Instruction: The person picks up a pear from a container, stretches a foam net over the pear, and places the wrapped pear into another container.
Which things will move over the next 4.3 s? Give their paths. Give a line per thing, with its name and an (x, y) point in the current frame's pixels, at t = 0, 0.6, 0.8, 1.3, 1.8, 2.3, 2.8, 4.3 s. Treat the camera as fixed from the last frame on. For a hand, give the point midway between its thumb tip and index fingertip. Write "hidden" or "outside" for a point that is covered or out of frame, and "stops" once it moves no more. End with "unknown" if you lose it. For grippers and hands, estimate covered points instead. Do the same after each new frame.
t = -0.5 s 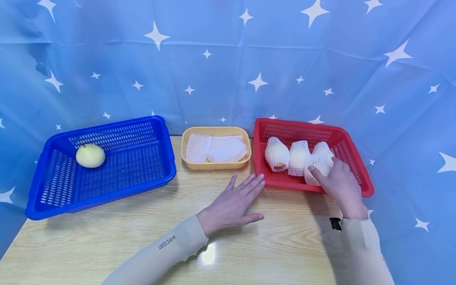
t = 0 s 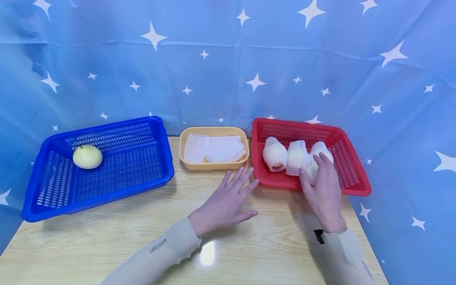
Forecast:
left hand: (263, 196) (218, 172) (200, 165) (161, 150) (138, 148) (116, 138) (72, 119) unknown
right hand: (314, 163) (273, 171) (256, 176) (214, 184) (178, 190) (171, 189) stops

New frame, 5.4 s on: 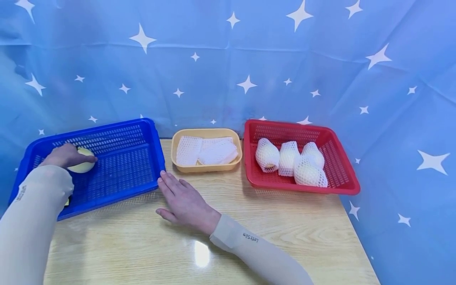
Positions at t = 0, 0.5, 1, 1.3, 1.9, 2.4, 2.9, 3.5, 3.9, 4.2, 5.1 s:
yellow-green pear: hidden (75, 148) (101, 135) (123, 140) (172, 172) (196, 194) (208, 199) (211, 202) stops

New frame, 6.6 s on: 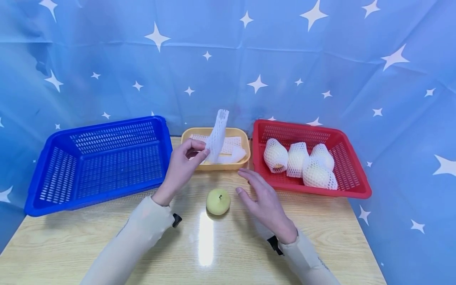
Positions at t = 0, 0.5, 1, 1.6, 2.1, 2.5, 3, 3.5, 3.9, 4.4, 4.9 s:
white foam net sleeve: (217, 136) (226, 150) (238, 168) (231, 194) (224, 201) (220, 208) (228, 208) (216, 202) (211, 194) (214, 199) (218, 195)
left hand: (212, 151) (215, 168) (221, 182) (220, 192) (218, 196) (211, 175) (215, 180) (214, 182) (214, 180) (216, 178) (216, 184)
right hand: (243, 181) (240, 175) (238, 169) (237, 171) (236, 172) (231, 176) (231, 177) (230, 176) (229, 174) (226, 184) (237, 181)

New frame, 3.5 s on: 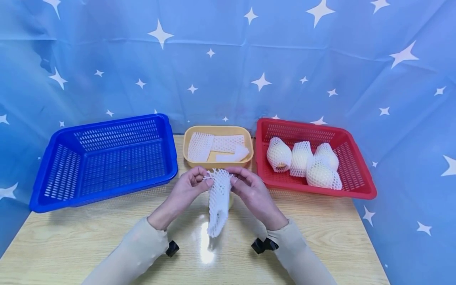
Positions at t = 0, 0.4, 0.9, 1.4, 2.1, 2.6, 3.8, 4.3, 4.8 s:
white foam net sleeve: (219, 201) (213, 193) (217, 198) (221, 194) (221, 198) stops
left hand: (217, 181) (217, 179) (218, 177) (219, 183) (216, 184) (215, 187) (213, 192) stops
right hand: (233, 175) (232, 173) (228, 183) (240, 180) (237, 184) (236, 187) (237, 188) (239, 193) (241, 193)

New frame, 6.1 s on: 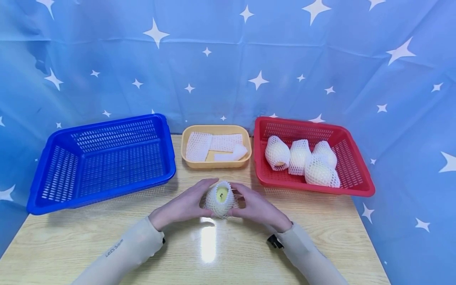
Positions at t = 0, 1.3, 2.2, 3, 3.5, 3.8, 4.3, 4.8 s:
yellow-green pear: (220, 199) (221, 191) (217, 184) (215, 181) (215, 180) (218, 181) (231, 183) (250, 172)
white foam net sleeve: (220, 201) (221, 191) (217, 183) (215, 181) (215, 181) (219, 182) (231, 184) (250, 173)
left hand: (223, 196) (223, 187) (218, 175) (217, 172) (218, 173) (222, 175) (217, 173) (212, 168)
right hand: (232, 199) (233, 190) (234, 184) (232, 192) (236, 184) (237, 175) (238, 176) (261, 163)

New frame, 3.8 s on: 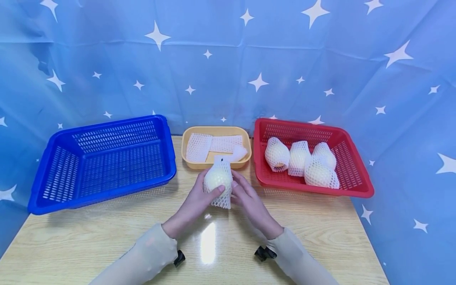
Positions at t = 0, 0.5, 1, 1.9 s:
yellow-green pear: (218, 181) (231, 183) (250, 173) (299, 161)
white foam net sleeve: (219, 182) (231, 184) (250, 174) (298, 162)
left hand: (222, 175) (217, 174) (212, 169) (201, 169)
right hand: (237, 176) (237, 176) (261, 163) (303, 159)

